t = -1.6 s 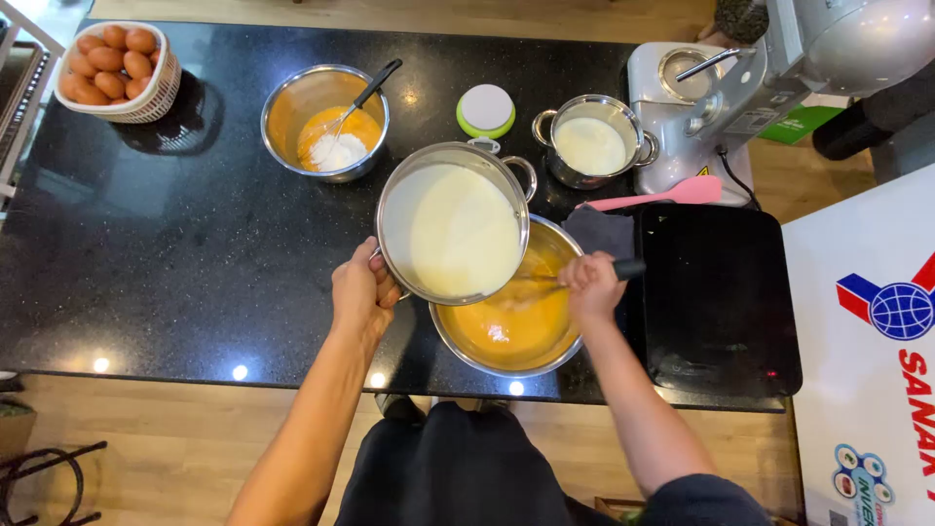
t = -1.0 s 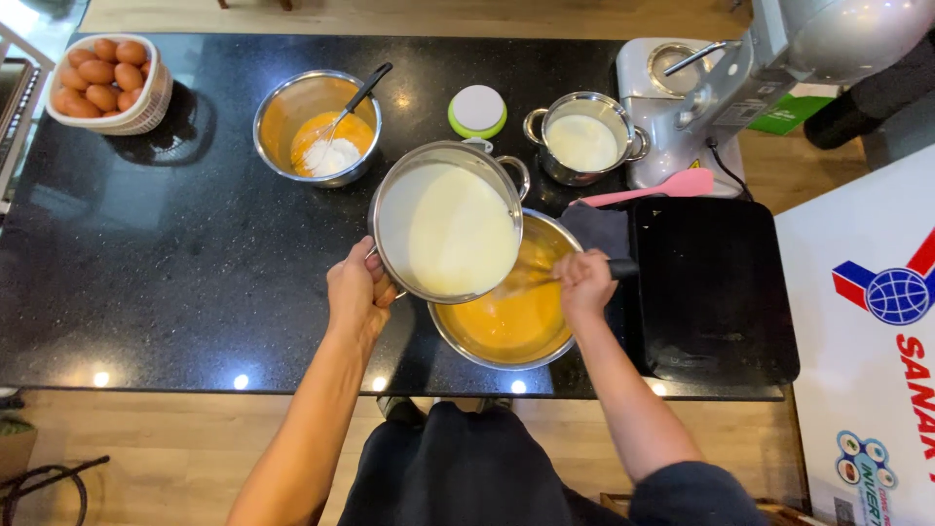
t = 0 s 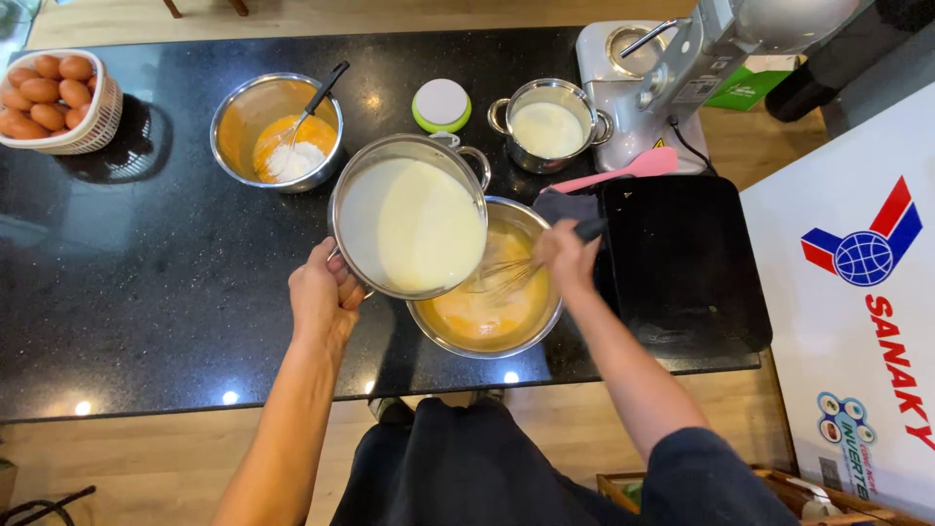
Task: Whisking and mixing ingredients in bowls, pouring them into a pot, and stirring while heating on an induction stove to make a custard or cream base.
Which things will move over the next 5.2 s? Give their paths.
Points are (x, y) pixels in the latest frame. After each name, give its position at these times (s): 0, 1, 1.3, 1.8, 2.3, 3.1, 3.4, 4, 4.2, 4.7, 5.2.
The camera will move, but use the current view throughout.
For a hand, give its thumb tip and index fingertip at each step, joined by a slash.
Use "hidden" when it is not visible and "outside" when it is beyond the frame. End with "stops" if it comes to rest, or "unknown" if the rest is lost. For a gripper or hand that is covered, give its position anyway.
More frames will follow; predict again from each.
large steel two-handled pot: (409, 216) (394, 210) stops
large black-handled wire whisk: (535, 259) (546, 240) (547, 239) (519, 267) (534, 242) (525, 263) (511, 266) (506, 259) (544, 257) (509, 254) (540, 261)
left hand: (327, 238)/(330, 267) (312, 232)/(315, 260) (310, 228)/(316, 258) (308, 228)/(314, 256) (305, 226)/(314, 256) (307, 223)/(315, 254) (306, 222)/(315, 250) (311, 220)/(330, 242) (309, 221)/(324, 249) (315, 216)/(329, 250) (329, 217)/(349, 247)
right hand: (557, 225)/(558, 241) (560, 218)/(566, 238) (564, 216)/(573, 237) (535, 240)/(542, 245) (555, 221)/(562, 233) (533, 236)/(543, 246) (521, 243)/(535, 258) (529, 234)/(530, 245) (549, 219)/(559, 219) (527, 231)/(528, 235) (543, 218)/(549, 232)

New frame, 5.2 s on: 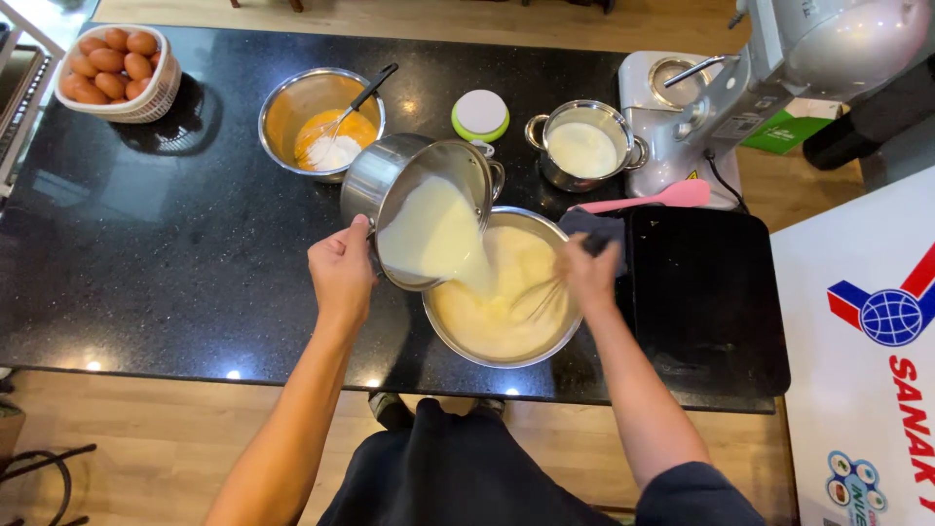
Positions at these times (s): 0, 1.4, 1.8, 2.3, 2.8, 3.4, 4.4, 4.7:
large steel two-handled pot: (419, 212) (429, 221) (447, 221) (477, 228) (476, 234) (449, 208) (434, 206) (449, 204)
large black-handled wire whisk: (561, 279) (537, 287) (538, 281) (555, 252) (529, 268) (531, 261) (568, 256) (545, 272)
left hand: (361, 217)/(376, 247) (396, 248)/(390, 278) (416, 266)/(407, 286) (433, 290)/(423, 303) (425, 301)/(417, 317) (396, 267)/(389, 286) (335, 219)/(351, 260) (358, 215)/(377, 249)
right hand: (568, 237)/(573, 251) (541, 258)/(554, 273) (543, 251)/(551, 257) (569, 239)/(573, 263) (527, 263)/(543, 272) (551, 247)/(549, 258) (577, 233)/(585, 254) (568, 242)/(576, 269)

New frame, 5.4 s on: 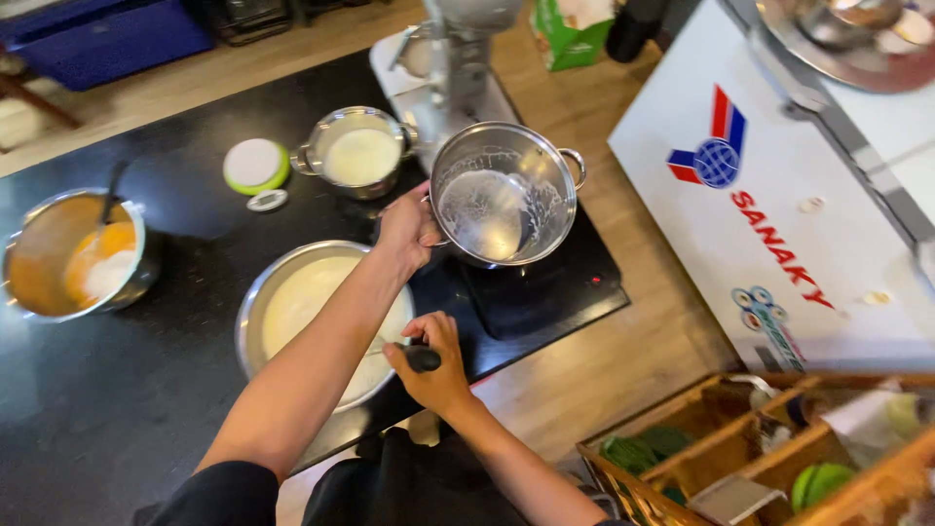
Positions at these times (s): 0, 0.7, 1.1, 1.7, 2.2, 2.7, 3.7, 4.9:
large steel two-handled pot: (503, 196) (553, 210) (575, 211) stops
large steel mixing bowl: (321, 324) (321, 324) (321, 324) (321, 324) (344, 303) (347, 308) (365, 305) (365, 305)
large black-handled wire whisk: (383, 349) (399, 338) (399, 338) (399, 338) (377, 319) (378, 288) (366, 274) (413, 254)
left hand: (426, 200)/(435, 183) (466, 188)/(474, 204) (227, 288)/(246, 305) (265, 346)/(280, 350) (267, 328)/(282, 338) (267, 330)/(282, 343) (267, 330)/(279, 346) (256, 340)/(274, 355)
right hand: (388, 350)/(409, 335) (449, 279)/(443, 272) (428, 227)/(434, 240) (483, 289)/(472, 296) (392, 296)/(405, 306) (391, 264)/(398, 284) (365, 245)/(379, 261) (406, 228)/(417, 245)

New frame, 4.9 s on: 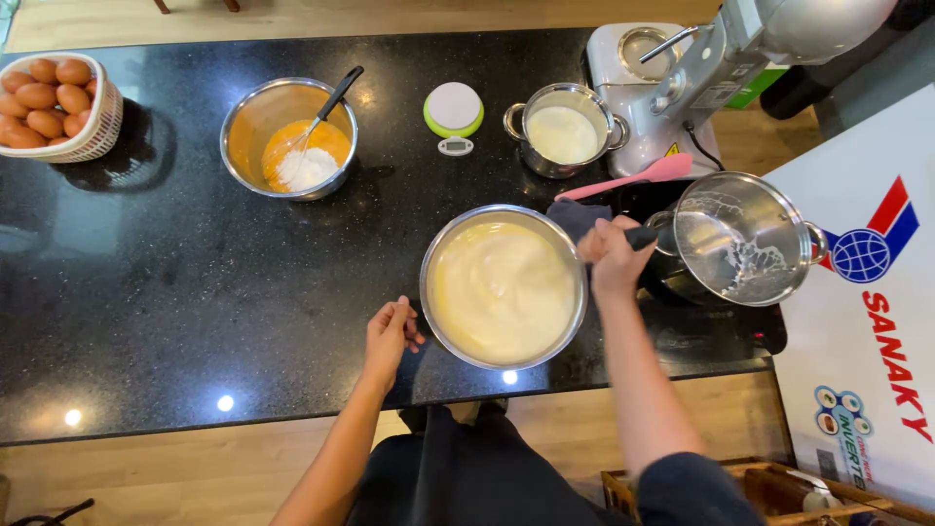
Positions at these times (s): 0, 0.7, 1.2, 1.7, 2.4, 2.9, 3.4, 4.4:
large steel mixing bowl: (503, 286) (503, 286) (503, 286) (503, 286) (501, 299) (512, 304) (525, 304) (520, 299)
large black-handled wire whisk: (579, 253) (535, 259) (557, 257) (551, 258) (557, 276) (550, 287) (569, 243) (576, 266)
left hand: (403, 301)/(413, 318) (400, 302)/(411, 316) (410, 308)/(409, 303) (429, 328)/(415, 308) (442, 337)/(420, 315) (464, 353)/(436, 327) (460, 327)/(440, 310) (424, 329)/(423, 316)
right hand: (588, 227)/(597, 246) (554, 239)/(561, 255) (573, 245)/(578, 263) (574, 246)/(579, 261) (575, 257)/(586, 271) (571, 262)/(583, 275) (583, 230)/(596, 240) (606, 256)/(610, 279)

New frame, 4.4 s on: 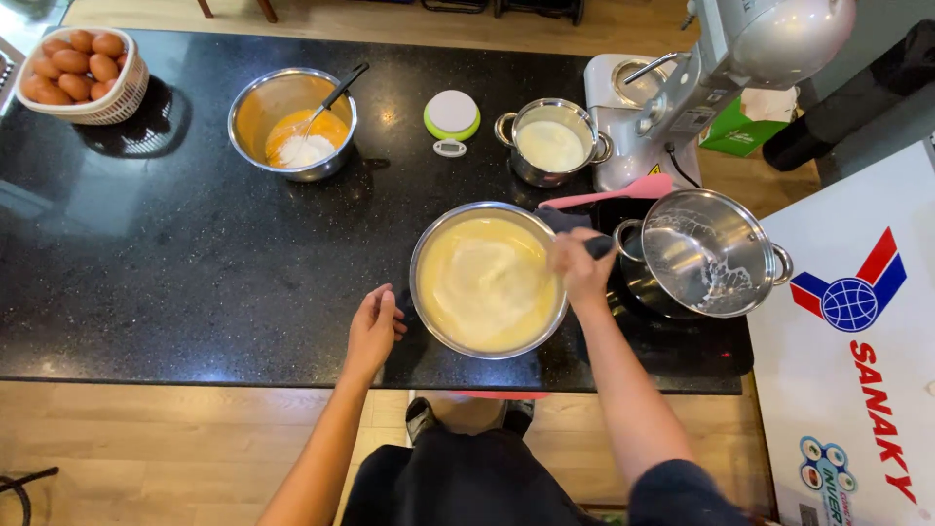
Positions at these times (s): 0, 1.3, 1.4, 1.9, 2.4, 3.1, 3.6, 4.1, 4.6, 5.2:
large black-handled wire whisk: (551, 262) (546, 275) (525, 274) (576, 302) (630, 298) (703, 261) stops
pink silicone spatula: (611, 194) (611, 194) (611, 194) (611, 194) (611, 194) (611, 194) (592, 181) (567, 147) (479, 105) (486, 182)
left hand: (390, 295)/(393, 286) (390, 306)/(392, 297) (391, 307)/(392, 297) (394, 308)/(390, 291) (401, 294)/(388, 291) (588, 208)/(575, 188) (394, 282)/(382, 277) (375, 305)/(375, 302) (395, 301)/(406, 300) (410, 300)/(421, 324)
right hand: (563, 237)/(565, 259) (565, 250)/(570, 278) (541, 261)/(541, 268) (651, 303)/(641, 329) (725, 311)/(708, 335) (847, 208)/(906, 212) (572, 200)/(572, 191) (580, 151)/(574, 139) (522, 115)/(498, 126) (503, 190)/(504, 189)

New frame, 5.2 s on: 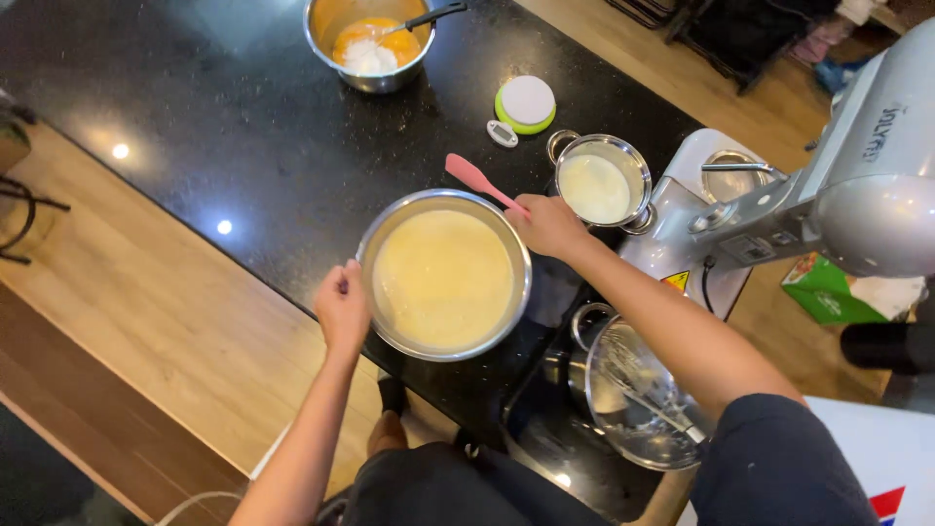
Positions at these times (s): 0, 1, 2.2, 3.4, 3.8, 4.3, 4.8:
large steel mixing bowl: (443, 275) (557, 266) (663, 309) (720, 346) (766, 360) (875, 403) (808, 399)
pink silicone spatula: (500, 196) (687, 170) (816, 232) (879, 318) outside outside (932, 386)
left hand: (352, 262)/(352, 289) (432, 249)/(449, 284) (568, 300)/(556, 335) (663, 374)/(624, 392) (733, 431)/(681, 431) (829, 509)/(746, 484) (754, 362)/(695, 375)
right hand: (507, 214)/(513, 213) (677, 191)/(654, 198) (795, 265)/(771, 268) (843, 349)/(814, 327) (903, 379)/(859, 358) outside (889, 411)/(861, 407)

